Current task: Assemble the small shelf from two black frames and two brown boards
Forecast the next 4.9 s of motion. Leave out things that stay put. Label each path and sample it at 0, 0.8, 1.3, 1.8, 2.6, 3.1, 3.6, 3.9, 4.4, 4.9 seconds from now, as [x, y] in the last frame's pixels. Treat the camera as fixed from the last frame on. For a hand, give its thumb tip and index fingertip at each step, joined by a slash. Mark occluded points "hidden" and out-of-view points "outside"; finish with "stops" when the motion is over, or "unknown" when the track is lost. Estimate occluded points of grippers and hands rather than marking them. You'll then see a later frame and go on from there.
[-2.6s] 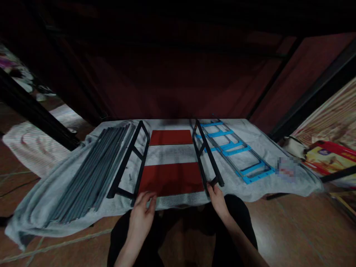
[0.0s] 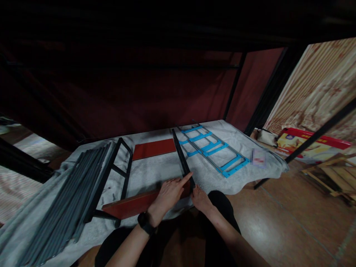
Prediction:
right hand: [193, 195]/[190, 188] [195, 189]/[193, 192] [195, 190]/[192, 189] [194, 189]/[191, 190] [194, 187]/[192, 191] [192, 190]/[192, 191] unknown

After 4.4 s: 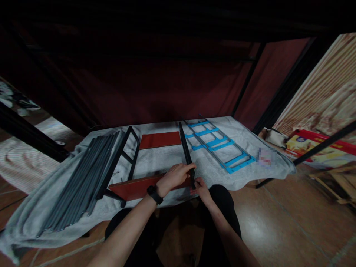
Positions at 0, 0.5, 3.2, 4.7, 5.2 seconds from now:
left hand: [187, 175]/[195, 169] [186, 176]/[196, 169] [187, 177]/[196, 171] [182, 181]/[186, 166] [143, 209]/[151, 199]
right hand: [194, 180]/[194, 181] [193, 181]/[195, 184] [195, 184]/[192, 184] [189, 179]/[186, 173] [188, 181]/[188, 174]

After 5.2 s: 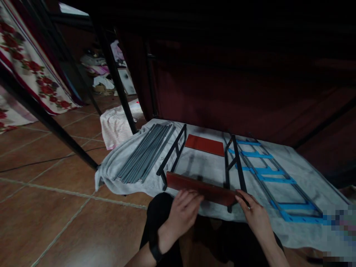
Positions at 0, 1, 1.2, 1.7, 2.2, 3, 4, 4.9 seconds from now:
large brown board: [200, 190] [197, 187] [196, 186] [199, 187] [201, 187] [203, 186] [209, 188] [201, 185]
black metal side frame: [234, 167] [235, 167] [237, 166] [243, 168] [247, 169] [244, 170] [247, 169] [243, 169]
small metal screw: hidden [146, 163] [142, 160] [239, 186] [242, 188] [246, 191] [249, 188] hidden
left hand: [195, 203]/[203, 197] [150, 161]/[149, 164] [151, 162]/[148, 163] [236, 187]/[236, 188] [240, 196]/[245, 188] [234, 193]/[246, 187] [236, 193]/[243, 183] [235, 191]/[238, 191]
right hand: [238, 199]/[236, 191] [238, 196]/[235, 189] [239, 195]/[235, 187] [246, 196]/[241, 186] [259, 192]/[251, 192] [251, 200]/[242, 193] [254, 196]/[246, 192] [251, 190]/[248, 192]

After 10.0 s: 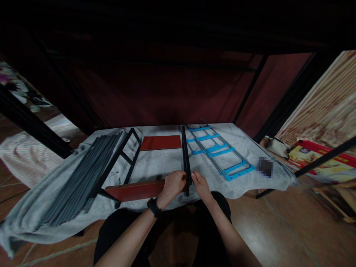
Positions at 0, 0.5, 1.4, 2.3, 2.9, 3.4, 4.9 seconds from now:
left hand: [183, 180]/[186, 176] [183, 180]/[186, 177] [183, 180]/[186, 177] [181, 182]/[181, 179] [175, 185]/[176, 176] [81, 188]/[94, 189] [106, 202]/[112, 191]
right hand: [192, 174]/[192, 180] [192, 177]/[191, 180] [193, 175]/[191, 179] [193, 177]/[192, 176] [193, 176]/[192, 176] [173, 180]/[172, 179] [105, 202]/[97, 194]

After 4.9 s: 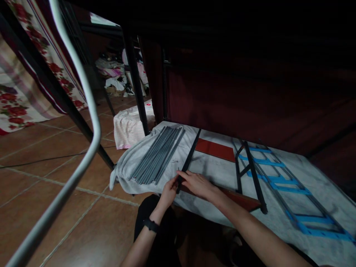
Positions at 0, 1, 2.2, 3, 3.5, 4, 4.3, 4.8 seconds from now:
left hand: [179, 183]/[182, 175] [178, 187]/[179, 188] stops

